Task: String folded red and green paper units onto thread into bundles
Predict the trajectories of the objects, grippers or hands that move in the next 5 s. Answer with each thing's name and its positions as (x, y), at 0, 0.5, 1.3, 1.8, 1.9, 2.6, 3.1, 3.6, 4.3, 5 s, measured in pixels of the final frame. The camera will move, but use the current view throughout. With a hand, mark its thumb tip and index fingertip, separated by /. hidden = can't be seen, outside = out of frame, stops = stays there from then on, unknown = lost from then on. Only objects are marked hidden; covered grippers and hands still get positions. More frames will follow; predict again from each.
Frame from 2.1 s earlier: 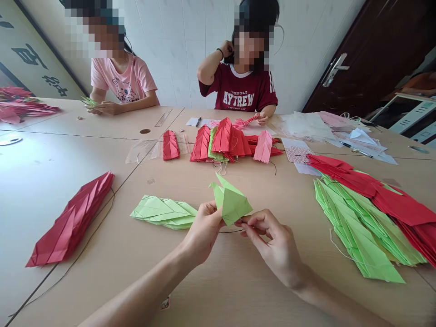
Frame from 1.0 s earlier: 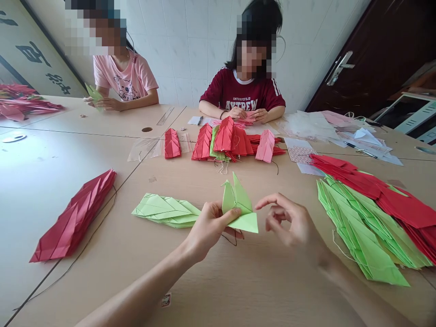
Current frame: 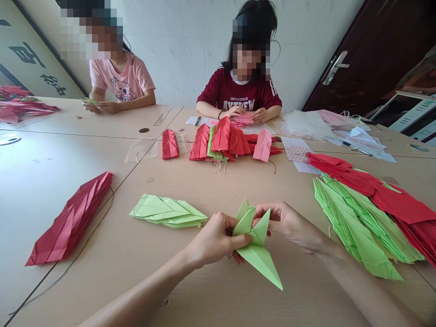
green folded paper crane: (254, 241) (251, 237) (247, 233) (240, 222) (238, 222) (233, 217) (226, 214) (226, 214) (240, 215) (244, 219)
dark brown thread: (230, 256) (233, 256) (258, 221) (270, 204) (272, 210) (279, 217) (269, 212) (266, 218) (217, 221) (218, 220)
left hand: (254, 241)/(244, 251) (257, 238)/(249, 251) (254, 236)/(247, 250) (233, 226)/(235, 236) (233, 225)/(239, 231) (222, 220)/(235, 216) (216, 215)/(227, 213) (221, 215)/(229, 211) (214, 241)/(235, 191) (194, 220)/(205, 212)
right hand: (253, 221)/(255, 229) (253, 220)/(256, 226) (273, 189)/(275, 196) (288, 179)/(288, 183) (288, 179)/(290, 183) (273, 199)/(272, 203) (281, 197)/(280, 201) (289, 189)/(283, 188) (250, 222)/(245, 214) (254, 225)/(251, 224)

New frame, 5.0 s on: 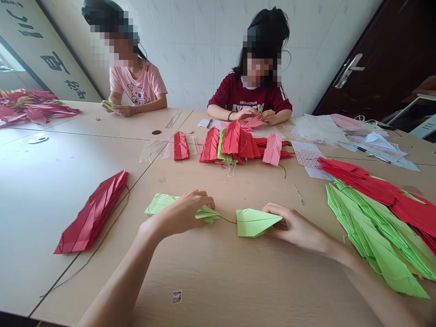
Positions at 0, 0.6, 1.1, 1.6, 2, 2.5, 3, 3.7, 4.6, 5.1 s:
strung bundle of green paper cranes: (177, 206) (179, 206) (183, 208) (185, 210) (188, 211) (194, 214) (197, 216) (197, 216) (204, 219) (204, 220)
left hand: (205, 220)/(215, 213) (207, 217)/(214, 207) (211, 219)/(212, 208) (206, 228)/(211, 211) (205, 227)/(208, 210) (211, 231)/(209, 213) (214, 233)/(210, 215) (214, 233)/(212, 214) (220, 237)/(216, 217) (222, 238)/(218, 217)
right hand: (264, 228)/(262, 227) (275, 227)/(273, 228) (285, 205)/(280, 204) (263, 234)/(260, 218) (261, 235)/(258, 225) (258, 240)/(254, 225) (256, 240)/(251, 224) (257, 239)/(252, 223) (257, 237)/(249, 222) (256, 232)/(249, 223)

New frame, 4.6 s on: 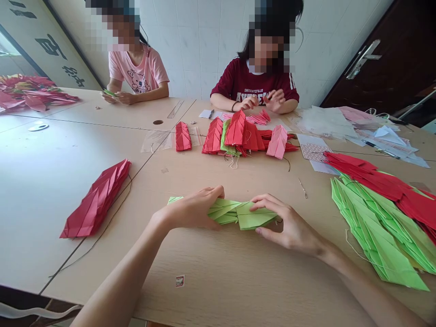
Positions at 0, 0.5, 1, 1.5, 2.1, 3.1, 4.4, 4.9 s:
green folded paper crane: (254, 215) (254, 215) (253, 214) (251, 214) (252, 217) (244, 223) (245, 215) (256, 204)
strung bundle of green paper cranes: (206, 209) (207, 210) (209, 209) (209, 210) (200, 211) (193, 211) (203, 210) (206, 202)
dark brown thread: hidden hidden hidden hidden hidden (257, 217) (277, 216) (287, 207)
left hand: (221, 227)/(218, 208) (223, 228)/(220, 207) (225, 222)/(221, 207) (228, 224)/(222, 207) (243, 240)/(239, 204) (233, 240)/(246, 208) (214, 225)/(231, 200) (218, 214)/(221, 198)
right hand: (259, 228)/(251, 213) (258, 223)/(251, 215) (260, 215)/(253, 213) (256, 219)/(252, 213) (248, 227)/(246, 208) (256, 220)/(248, 218) (277, 212)/(277, 219) (292, 203)/(295, 212)

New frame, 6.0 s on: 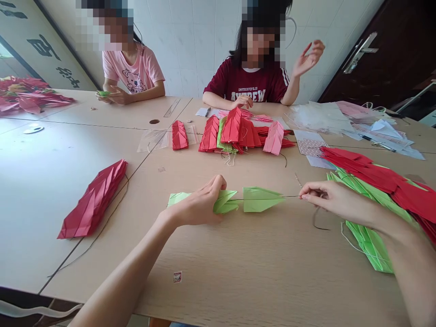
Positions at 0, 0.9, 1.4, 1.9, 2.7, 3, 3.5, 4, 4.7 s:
green folded paper crane: (261, 199) (261, 204) (257, 207) (258, 208) (257, 213) (257, 213) (257, 212) (256, 215) (260, 208)
strung bundle of green paper cranes: (206, 201) (200, 206) stops
dark brown thread: (293, 197) (243, 204) (240, 206) (242, 208) (239, 209) (238, 208) (237, 208) (237, 210) (239, 201)
left hand: (220, 216)/(221, 197) (228, 220)/(229, 205) (228, 220)/(230, 206) (232, 218)/(233, 207) (228, 208)/(226, 202) stops
right hand: (300, 196)/(300, 201) (263, 207)/(262, 203) (264, 205)/(264, 206) (265, 207)/(264, 207) (262, 213)/(261, 211) (263, 213)/(262, 210) (262, 219)/(249, 196) (260, 221)/(247, 203) (267, 202)/(259, 202)

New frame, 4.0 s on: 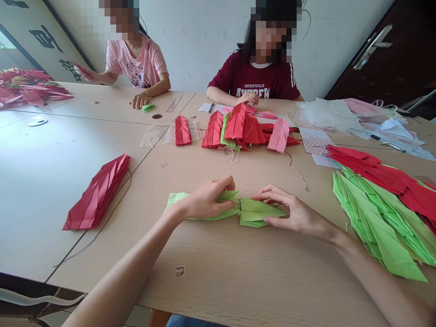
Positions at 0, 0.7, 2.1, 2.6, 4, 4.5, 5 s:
green folded paper crane: (259, 213) (264, 205) (260, 213) (259, 211) (256, 209) (252, 210) (246, 209)
dark brown thread: (240, 207) (243, 198) (241, 207) (241, 208) (319, 225) stops
left hand: (233, 202)/(229, 197) (232, 204)/(230, 198) (235, 202)/(234, 198) (235, 198)/(232, 203) (230, 219)/(232, 203) (232, 221)/(235, 201) (240, 226)/(238, 203)
right hand: (263, 219)/(251, 200) (271, 200)/(262, 199) (264, 206)/(262, 212) (265, 204)/(261, 209) (264, 204)/(258, 206) (258, 211)/(251, 210) (249, 220)/(246, 211)

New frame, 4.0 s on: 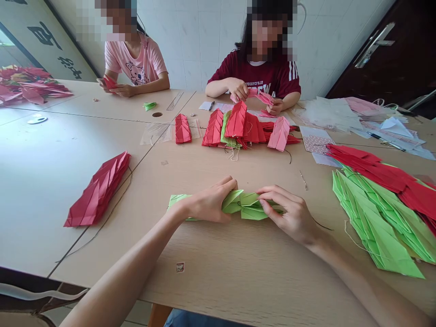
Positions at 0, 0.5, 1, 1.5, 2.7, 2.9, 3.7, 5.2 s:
green folded paper crane: (255, 206) (251, 208) (246, 207) (247, 209) (230, 205) (229, 205) (231, 204) (241, 207)
strung bundle of green paper cranes: (204, 204) (205, 205) (202, 206) (201, 206) (193, 201) (193, 202) (194, 202) (191, 198)
dark brown thread: (322, 225) (322, 225) (322, 225) (274, 207) (276, 209) (276, 211) (276, 208) (266, 211)
left hand: (230, 216)/(232, 201) (232, 218)/(235, 198) (240, 224)/(238, 200) (235, 222)/(237, 199) (216, 214)/(221, 198) (213, 214)/(220, 198) (205, 201)/(216, 195) (251, 212)/(248, 207)
right hand: (264, 201)/(257, 203) (257, 208)/(250, 208) (248, 217)/(246, 208) (268, 207)/(256, 206) (285, 211)/(289, 216) (286, 213)/(289, 217) (289, 211)/(285, 215) (277, 197)/(282, 203)

